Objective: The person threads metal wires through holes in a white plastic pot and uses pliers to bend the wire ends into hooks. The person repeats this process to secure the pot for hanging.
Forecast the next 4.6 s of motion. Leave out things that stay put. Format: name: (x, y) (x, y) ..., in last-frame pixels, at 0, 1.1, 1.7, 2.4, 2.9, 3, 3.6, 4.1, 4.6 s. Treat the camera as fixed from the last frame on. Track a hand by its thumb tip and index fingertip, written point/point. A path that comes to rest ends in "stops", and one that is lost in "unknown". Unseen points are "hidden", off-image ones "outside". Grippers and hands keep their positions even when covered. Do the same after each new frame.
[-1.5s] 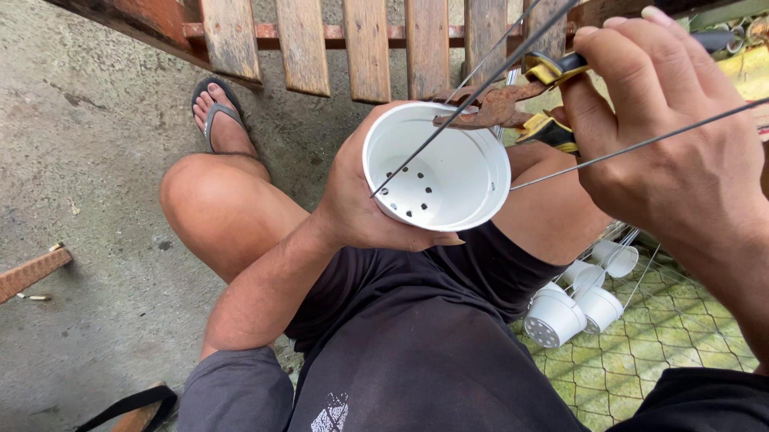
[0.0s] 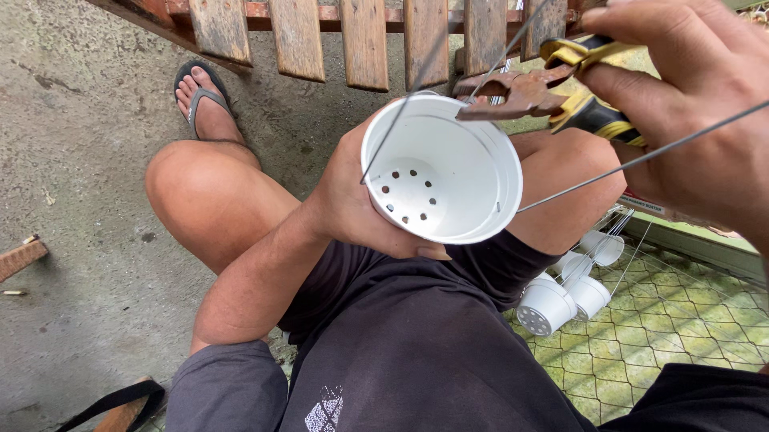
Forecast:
rusty pliers with yellow-black handles: (550, 91) (576, 86) (559, 96) (557, 102) (560, 104) (560, 105) (558, 107) (550, 101) (548, 98)
left hand: (430, 249)/(437, 121) (447, 255)/(458, 111) (446, 254)/(455, 118) (444, 249)/(449, 123) (444, 253)/(458, 127) (443, 254)/(459, 126) (441, 249)/(450, 121) (445, 242)/(447, 112) (444, 242)/(443, 112)
right hand: (599, 132)/(591, 69) (638, 105)/(614, 60) (618, 107)/(616, 80) (616, 100)/(612, 79) (618, 91)/(610, 77) (623, 98)/(610, 81) (607, 104)/(618, 90) (610, 96)/(610, 82) (622, 124)/(591, 94)

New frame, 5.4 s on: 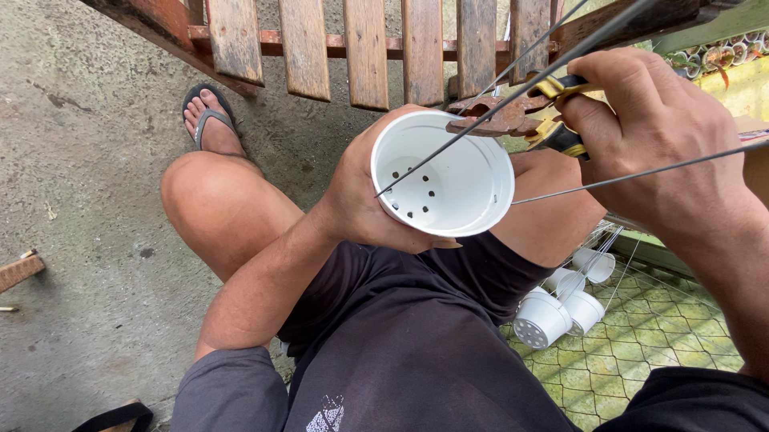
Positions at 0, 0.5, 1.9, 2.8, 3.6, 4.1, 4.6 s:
white plastic pot with hanger wires: (442, 174) (441, 173) (450, 189) (448, 191) (447, 185) stops
rusty pliers with yellow-black handles: (533, 114) (528, 118) (555, 119) (559, 123) (551, 122) stops
left hand: (442, 245)/(441, 129) (439, 243)/(442, 127) (443, 264)/(444, 139) (437, 266)/(455, 140) (444, 255)/(443, 132) (437, 255)/(441, 134) (441, 258)/(442, 139)
right hand: (577, 114)/(574, 103) (563, 158)/(553, 127) (605, 122)/(616, 86) (623, 127)/(620, 77) (605, 136)/(620, 108) (600, 132)/(607, 102) (594, 134)/(609, 109)

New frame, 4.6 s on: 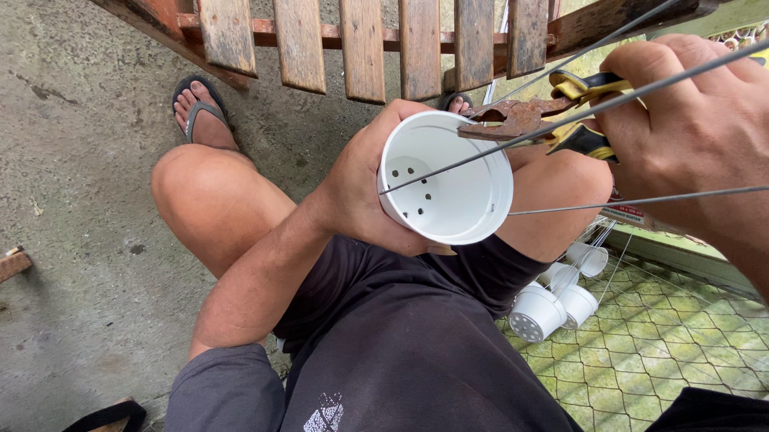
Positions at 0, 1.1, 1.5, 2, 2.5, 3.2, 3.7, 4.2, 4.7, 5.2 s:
white plastic pot with hanger wires: (446, 178) (449, 181) (450, 183) (453, 186) (450, 187) (450, 180) (455, 180) (452, 175) (453, 156) (465, 157)
rusty pliers with yellow-black handles: (550, 118) (553, 126) (546, 126) (552, 123) (550, 124) (543, 122) (542, 124) (538, 116) (582, 92) (573, 79)
left hand: (441, 252)/(443, 131) (440, 255)/(450, 138) (445, 255)/(450, 138) (445, 259)/(452, 131) (444, 259)/(445, 122) (446, 251)/(444, 123) (450, 252)/(447, 120) (447, 244)/(441, 119) (455, 236)/(447, 100) (454, 227)/(438, 85)
right hand: (596, 126)/(611, 100) (610, 140)/(608, 116) (601, 130)/(604, 116) (605, 144)/(598, 112) (599, 131)/(620, 107) (602, 126)/(604, 111) (598, 160)/(583, 132) (589, 127)/(586, 119) (542, 126)/(528, 116) (535, 116)/(497, 106)

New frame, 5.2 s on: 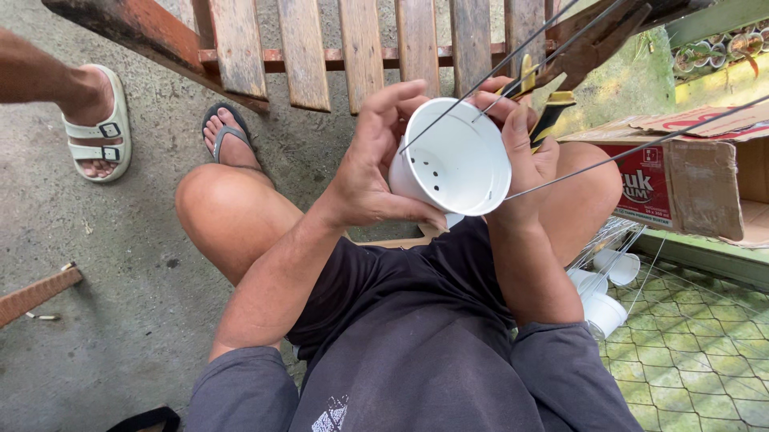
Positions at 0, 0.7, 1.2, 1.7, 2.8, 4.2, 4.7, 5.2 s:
white plastic pot with hanger wires: (453, 157) (438, 128) (430, 136) (433, 149) (436, 167) (437, 171) (437, 175) (440, 179)
rusty pliers with yellow-black handles: (555, 74) (552, 118) (542, 147) (550, 171) (551, 105) (526, 101) (522, 102) (519, 104)
left hand: (445, 226)/(419, 90) (465, 217)/(396, 74) (463, 212)/(408, 92) (460, 217)/(417, 102) (452, 229)/(422, 110) (458, 221)/(413, 111) (459, 220)/(407, 121) (459, 227)/(412, 124)
right hand: (520, 114)/(484, 107) (508, 133)/(496, 106) (491, 161)/(485, 123) (497, 182)/(493, 147) (557, 117)/(558, 109) (591, 104)/(571, 79) (588, 98)/(558, 64) (572, 103)/(542, 56)

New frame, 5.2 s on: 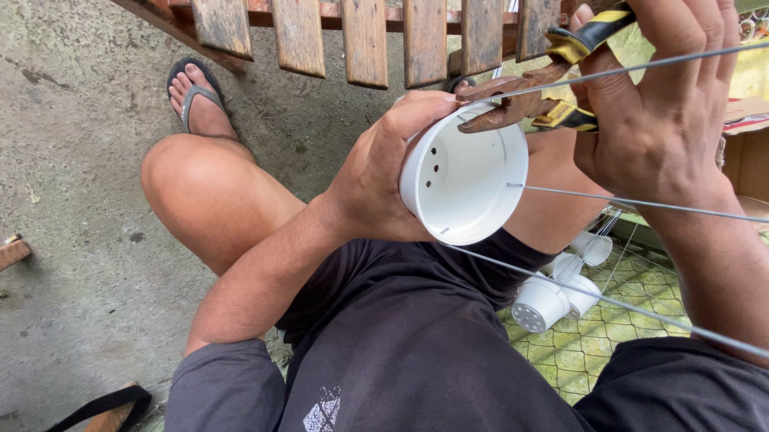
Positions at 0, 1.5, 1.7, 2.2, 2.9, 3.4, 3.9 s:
left hand: (475, 223)/(444, 110) (474, 235)/(441, 100) (477, 233)/(443, 101) (476, 231)/(439, 101) (478, 225)/(438, 93) (476, 229)/(442, 100) (476, 229)/(444, 97)
right hand: (603, 94)/(583, 40) (576, 94)/(570, 44) (584, 89)/(586, 35) (555, 81)/(579, 31) (560, 67)/(575, 31) (558, 79)/(577, 44) (569, 71)/(594, 29)

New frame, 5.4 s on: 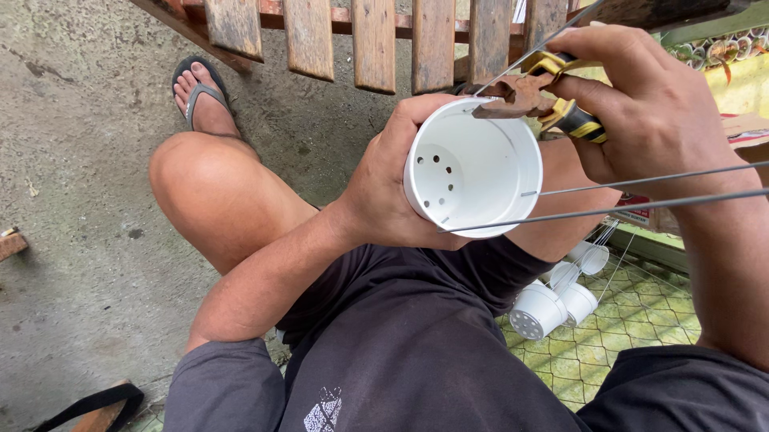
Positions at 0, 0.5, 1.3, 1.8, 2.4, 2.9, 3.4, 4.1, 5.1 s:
rusty pliers with yellow-black handles: (547, 96) (552, 93) (553, 98) (557, 103) (560, 102) (571, 108) (563, 113) (560, 118) (556, 114)
left hand: (478, 235)/(456, 112) (476, 234)/(457, 114) (476, 233)/(461, 117) (475, 236)/(463, 120) (467, 244)/(466, 119) (470, 252)/(469, 129) (462, 252)/(457, 134) (465, 255)/(465, 139) (462, 249)/(458, 138)
right hand: (587, 119)/(553, 83) (595, 87)/(583, 69) (598, 101)/(584, 86) (606, 116)/(591, 97) (611, 109)/(587, 89) (629, 115)/(639, 76) (616, 121)/(628, 88) (629, 137)/(626, 107) (606, 134)/(608, 119)

